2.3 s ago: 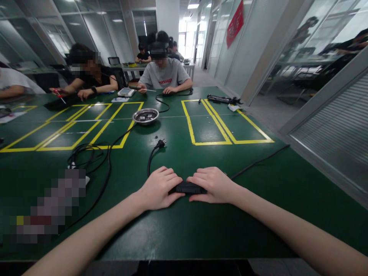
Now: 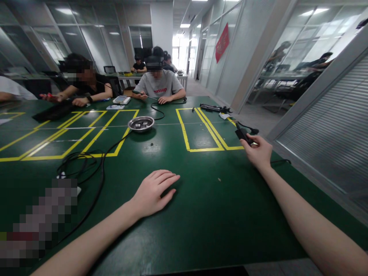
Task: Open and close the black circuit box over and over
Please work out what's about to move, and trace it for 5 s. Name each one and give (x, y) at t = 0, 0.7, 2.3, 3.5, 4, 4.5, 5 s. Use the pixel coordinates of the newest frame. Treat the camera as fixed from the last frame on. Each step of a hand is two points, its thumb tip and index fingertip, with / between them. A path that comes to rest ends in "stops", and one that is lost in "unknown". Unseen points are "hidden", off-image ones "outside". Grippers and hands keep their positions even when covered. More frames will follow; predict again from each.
black circuit box lid: (243, 135) (233, 143) (244, 140) (242, 141) hidden hidden hidden
black circuit box base: (241, 138) (232, 146) (239, 147) (238, 147) (238, 147) (236, 146) (222, 163)
green circuit board with power cord: hidden hidden (238, 143) (240, 144) (241, 144) (242, 143) (225, 157)
left hand: (173, 189)/(181, 178) (174, 189)/(181, 179) (176, 193)/(182, 184) (176, 195)/(179, 192) stops
right hand: (241, 140)/(244, 137) (231, 147)/(233, 144) (247, 141)/(246, 140) (234, 145)/(236, 145) (236, 147)/(236, 143) (236, 145)/(238, 139) unknown

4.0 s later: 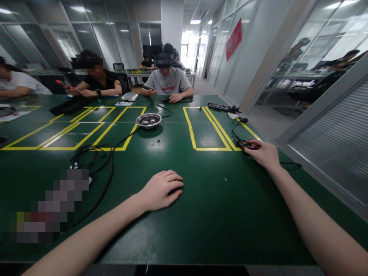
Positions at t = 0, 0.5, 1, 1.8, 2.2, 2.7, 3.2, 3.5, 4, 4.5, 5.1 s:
black circuit box lid: hidden hidden hidden (187, 176) (186, 173) (186, 170) (186, 169) stops
black circuit box base: (246, 148) (243, 146) (231, 160) (192, 203) (192, 201) (190, 201) (190, 201) (189, 194) (192, 196) (194, 194) (197, 187)
green circuit board with power cord: (249, 145) (250, 143) (232, 157) (189, 188) (188, 185) (188, 188) (186, 183) (186, 182) (186, 182) (186, 180) (187, 174)
left hand: (181, 191)/(184, 188) (181, 191)/(184, 189) (181, 191)/(183, 188) (184, 202)/(182, 184) (185, 202)/(183, 176) (181, 193)/(183, 180) (178, 182)/(179, 183) (178, 181)/(179, 180) (178, 181)/(180, 178) (177, 179)/(179, 178) (178, 174)/(179, 173)

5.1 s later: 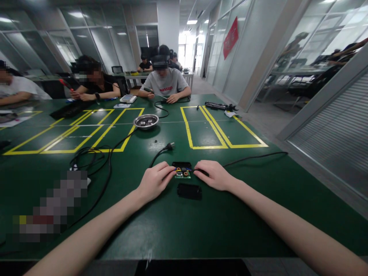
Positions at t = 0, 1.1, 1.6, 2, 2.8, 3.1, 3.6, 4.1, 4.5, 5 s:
black circuit box lid: (182, 165) (182, 165) (182, 165) (182, 165) (181, 166) (183, 167) (183, 169) (183, 175) (184, 179) (185, 179)
green circuit board with power cord: (183, 172) (185, 182) (185, 181) (185, 181) (184, 180) (184, 180) (184, 180) (184, 180) hidden hidden
left hand: (174, 173)/(176, 172) (175, 190)/(177, 179) (171, 182)/(170, 187) (171, 187)/(172, 186) (173, 186)/(172, 183) (174, 188)/(175, 175) (174, 187)/(178, 162) (175, 188)/(180, 170) (175, 188)/(181, 179) (176, 186)/(178, 180)
right hand: (193, 174)/(194, 176) (195, 182)/(194, 182) (194, 179)/(200, 185) (192, 178)/(196, 182) (190, 170)/(192, 175) (191, 169)/(186, 163) (191, 174)/(186, 167) (194, 178)/(194, 179) (196, 187)/(195, 183) (191, 190)/(189, 179)

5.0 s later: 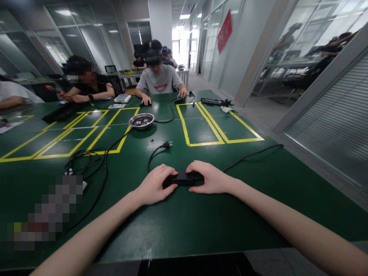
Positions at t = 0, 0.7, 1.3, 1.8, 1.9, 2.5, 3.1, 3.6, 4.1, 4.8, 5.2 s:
black circuit box lid: (183, 177) (182, 181) (178, 181) (182, 180) (181, 180) (210, 139) (244, 134) (244, 135) (248, 136) (245, 133) (231, 142)
black circuit box base: (183, 183) (183, 187) (178, 187) (182, 185) (181, 185) (209, 143) (243, 138) (243, 139) (243, 142) (243, 140) (224, 154)
green circuit board with power cord: (181, 178) (181, 178) (181, 178) (181, 178) (181, 178) (181, 178) (181, 178) (181, 178) (181, 178) (245, 137) (216, 156)
left hand: (174, 185)/(176, 178) (184, 191)/(178, 184) (182, 188)/(177, 184) (181, 188)/(178, 180) (181, 189)/(178, 180) (175, 181)/(181, 169) (178, 186)/(182, 178) (178, 187)/(182, 180) (178, 188)/(182, 181) stops
right hand: (190, 187)/(187, 177) (183, 192)/(186, 183) (182, 194)/(176, 180) (183, 189)/(184, 182) (183, 188)/(183, 181) (208, 145)/(206, 132) (239, 138)/(245, 134) (239, 139)/(247, 135) (251, 135)/(250, 135) (239, 139)/(243, 139) unknown

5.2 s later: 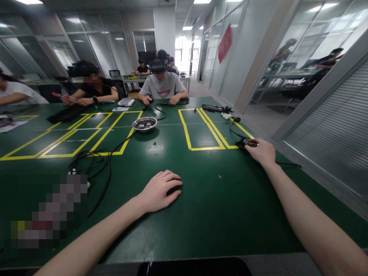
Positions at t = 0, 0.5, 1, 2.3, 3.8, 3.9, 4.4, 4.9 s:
black circuit box lid: (232, 148) (211, 161) (183, 179) (180, 170) (181, 165) stops
black circuit box base: (225, 158) (194, 181) (188, 200) (186, 199) (188, 193) stops
green circuit board with power cord: (226, 155) (194, 176) (187, 189) (184, 184) (184, 176) (183, 176) (182, 174) (187, 186)
left hand: (179, 192)/(183, 187) (180, 192)/(184, 179) (183, 201)/(185, 182) (174, 183)/(176, 180) (173, 177)/(176, 174) (173, 177)/(175, 174) (173, 176)/(174, 173) (171, 186)/(175, 186)

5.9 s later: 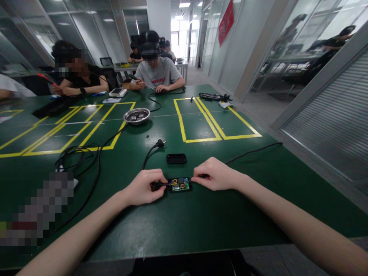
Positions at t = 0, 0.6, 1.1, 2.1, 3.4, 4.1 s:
black circuit box lid: (177, 159) (177, 159) (177, 159) (175, 159) (175, 172) (176, 170)
black circuit box base: (181, 187) (181, 187) (181, 187) (181, 187) (174, 179) (175, 177)
green circuit board with power cord: (180, 184) (179, 183) (179, 184) (177, 172) hidden hidden
left hand: (165, 186)/(166, 189) (164, 185)/(164, 188) (164, 186)/(161, 191) (175, 182)/(175, 158) (175, 182)/(176, 169) (177, 178)/(174, 170)
right hand: (192, 180)/(201, 184) (191, 179)/(198, 183) (191, 184)/(198, 187) (186, 163)/(180, 158) (185, 177)/(183, 180) (182, 178)/(174, 170)

